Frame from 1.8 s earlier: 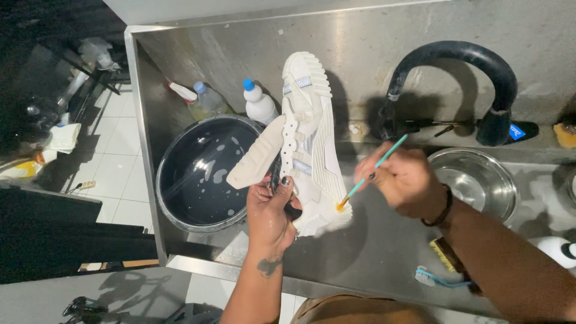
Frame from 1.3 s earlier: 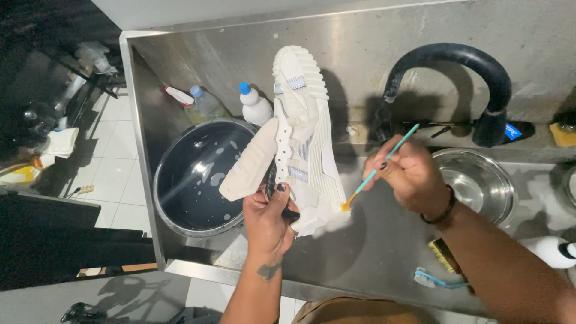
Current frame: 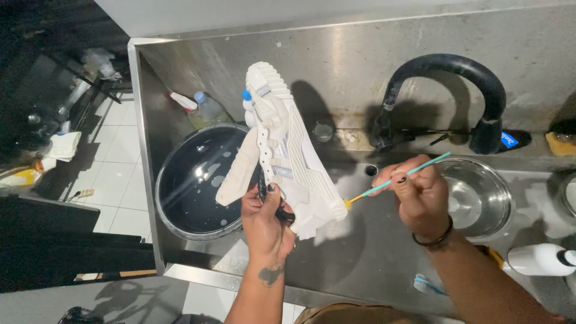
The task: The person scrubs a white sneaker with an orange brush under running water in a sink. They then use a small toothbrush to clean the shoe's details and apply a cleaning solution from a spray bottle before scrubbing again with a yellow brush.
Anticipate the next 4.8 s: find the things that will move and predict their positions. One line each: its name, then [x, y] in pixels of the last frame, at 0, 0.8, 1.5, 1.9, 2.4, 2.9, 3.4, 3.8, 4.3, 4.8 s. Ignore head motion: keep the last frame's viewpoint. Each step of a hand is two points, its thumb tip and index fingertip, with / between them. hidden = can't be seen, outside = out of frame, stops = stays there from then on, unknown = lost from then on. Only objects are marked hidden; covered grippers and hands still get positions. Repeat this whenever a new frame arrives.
white sneaker: [286, 155] [314, 158] [318, 156] [320, 154] [304, 157] [310, 160] [311, 158] [314, 160] [297, 153] [335, 194]
thin teal paintbrush: [397, 179] [395, 168] [384, 167] [385, 147] [362, 155] [346, 96] [362, 97] [355, 106] [340, 121] [338, 123]
left hand: [273, 186]/[265, 191] [291, 190]/[280, 193] [292, 190]/[284, 193] [294, 185]/[297, 173] [280, 183]/[279, 184] [283, 180]/[288, 202] [284, 179]/[288, 203] [285, 183]/[281, 203] [275, 183]/[284, 199] [317, 209]/[308, 210]
right hand: [396, 174]/[392, 179] [389, 158]/[392, 165] [380, 158]/[382, 165] [390, 147]/[388, 147] [368, 156]/[364, 157] [350, 102]/[353, 104] [362, 101]/[366, 104] [358, 108]/[361, 111] [344, 124]/[345, 128] [475, 191]/[468, 189]

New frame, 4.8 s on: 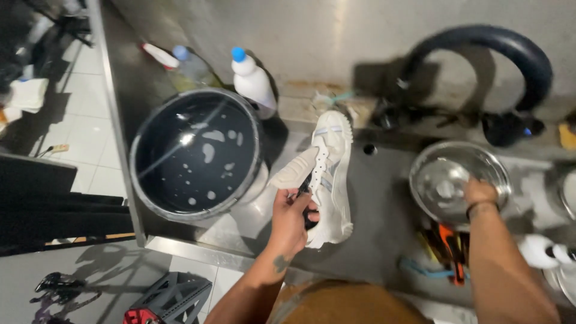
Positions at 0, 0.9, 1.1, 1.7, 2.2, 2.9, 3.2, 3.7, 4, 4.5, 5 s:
white sneaker: [329, 180] [339, 180] [336, 174] [336, 187] [362, 177] [365, 169] [363, 161] [354, 184] [346, 202] [339, 212] [328, 205]
white spray bottle with black nozzle: [542, 252] [542, 252] [542, 252] [542, 252] [531, 248] [405, 245] [392, 240] [392, 238] [397, 243] [406, 252] [405, 246]
left hand: [309, 195]/[298, 196] [336, 197]/[318, 189] [325, 192]/[316, 191] [327, 196]/[314, 189] [330, 187]/[335, 193] [343, 184]/[342, 183] [340, 182]/[341, 182] [341, 198]/[339, 191] [335, 207]/[338, 198] [333, 199]/[332, 197] [366, 223]/[364, 204]
right hand: [470, 179]/[463, 175] [374, 180]/[372, 179] [334, 207]/[331, 190] [528, 250]/[561, 232] [548, 249]/outside [392, 221]/[392, 188] [386, 215]/[390, 180] [384, 208]/[384, 180] [381, 216]/[376, 189] [380, 223]/[370, 198] [386, 219]/[382, 195]

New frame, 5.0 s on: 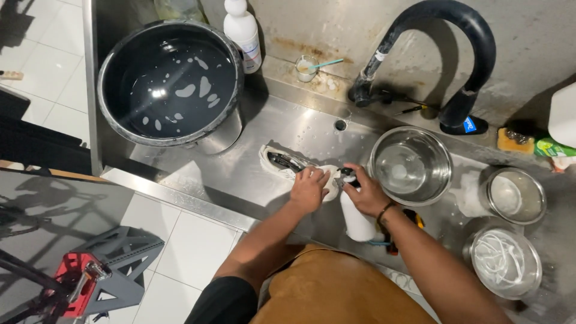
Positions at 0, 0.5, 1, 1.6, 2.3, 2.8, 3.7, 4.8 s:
white sneaker: [295, 169] [302, 174] [305, 175] [325, 153] [331, 158] [330, 163] [317, 139] [297, 160]
white spray bottle with black nozzle: [357, 211] [353, 214] [360, 220] [358, 202] [374, 217] [379, 215] [403, 189] [432, 221]
left hand: [328, 191]/[329, 174] [284, 160]/[287, 161] [288, 159]/[289, 165] [317, 155]/[317, 151] [329, 173]/[329, 178] [326, 181]/[326, 186] [309, 154]/[304, 158] [285, 150]/[273, 156]
right hand: [346, 184]/[346, 162] [346, 190]/[346, 166] [346, 194]/[345, 173] [352, 176]/[356, 151] [355, 188]/[352, 162] [364, 184]/[363, 158] [428, 187]/[462, 160] [452, 209]/[483, 191]

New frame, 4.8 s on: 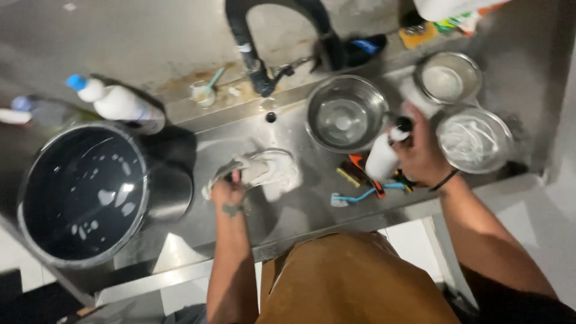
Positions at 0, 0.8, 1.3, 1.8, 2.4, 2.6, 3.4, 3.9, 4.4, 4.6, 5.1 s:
white sneaker: [255, 172] [258, 174] [256, 177] [250, 177] [244, 178] [246, 178] [257, 174] [258, 175] [261, 178] [264, 175] [260, 168]
white spray bottle with black nozzle: [384, 154] [415, 137] stops
yellow-bristled scrub brush: [351, 175] [351, 175] [342, 179] [295, 133] [253, 157] [242, 169] [332, 110] [265, 150] [255, 165] [279, 146] [289, 125]
left hand: [238, 171]/[232, 182] [242, 171]/[230, 172] [242, 182]/[242, 189] [252, 195]/[242, 172] [244, 197]/[238, 173] [251, 196]/[242, 175] [249, 184]/[233, 175] [247, 181]/[239, 177] [246, 180]/[243, 181] [244, 181]/[241, 182] [250, 168]/[244, 173]
right hand: [389, 136]/[404, 104] [369, 158]/[368, 157] [354, 192]/[339, 175] [297, 142]/[299, 131] [262, 171]/[264, 163] [256, 184]/[255, 173] [330, 117]/[335, 108] [270, 166]/[274, 154] [258, 180]/[262, 173] [270, 158]/[278, 147] [295, 131]/[300, 118]

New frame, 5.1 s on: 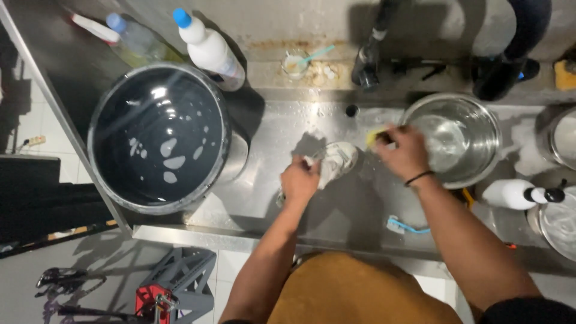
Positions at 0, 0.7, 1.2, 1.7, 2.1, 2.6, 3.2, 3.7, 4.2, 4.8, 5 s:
white sneaker: [326, 167] [325, 171] [330, 167] [324, 168] [321, 171] [325, 170] [323, 168] [324, 170] [325, 168] [314, 180] [314, 179]
yellow-bristled scrub brush: [381, 138] [358, 151] [312, 184] [351, 156] [336, 164] [430, 142] [351, 145] [317, 174] [358, 144] [324, 175] [348, 152]
left hand: [317, 165]/[306, 166] [314, 163]/[323, 170] [311, 162]/[322, 169] [315, 161]/[325, 165] [317, 165]/[325, 165] [323, 167]/[323, 174] [316, 168]/[314, 173] [314, 175]/[317, 172] [313, 171]/[314, 174] [325, 191]/[323, 177] [326, 192]/[318, 177]
right hand: [379, 143]/[389, 129] [340, 160]/[346, 149] [313, 185]/[316, 176] [337, 167]/[342, 153] [328, 177]/[331, 166] [412, 143]/[425, 132] [337, 154]/[342, 142] [317, 171]/[316, 165] [347, 160]/[353, 143] [330, 184]/[328, 172] [333, 163]/[341, 152]

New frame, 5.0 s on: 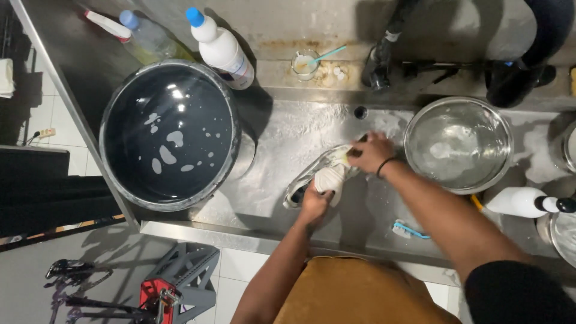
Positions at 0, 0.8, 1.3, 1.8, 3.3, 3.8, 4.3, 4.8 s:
yellow-bristled scrub brush: [356, 148] [321, 179] [359, 152] [402, 148] [403, 136] [326, 179] [338, 152] [340, 156]
left hand: [332, 189]/[324, 174] [333, 195]/[329, 177] [336, 196]/[326, 175] [313, 173]/[323, 176] [318, 172]/[322, 175] [318, 171]/[327, 174] [313, 171]/[324, 171] [313, 170]/[327, 172]
right hand: [341, 160]/[348, 149] [324, 189]/[322, 174] [350, 161]/[355, 153] [388, 158]/[398, 153] [395, 141]/[406, 130] [327, 179]/[329, 173] [330, 166]/[333, 158] [335, 170]/[338, 158]

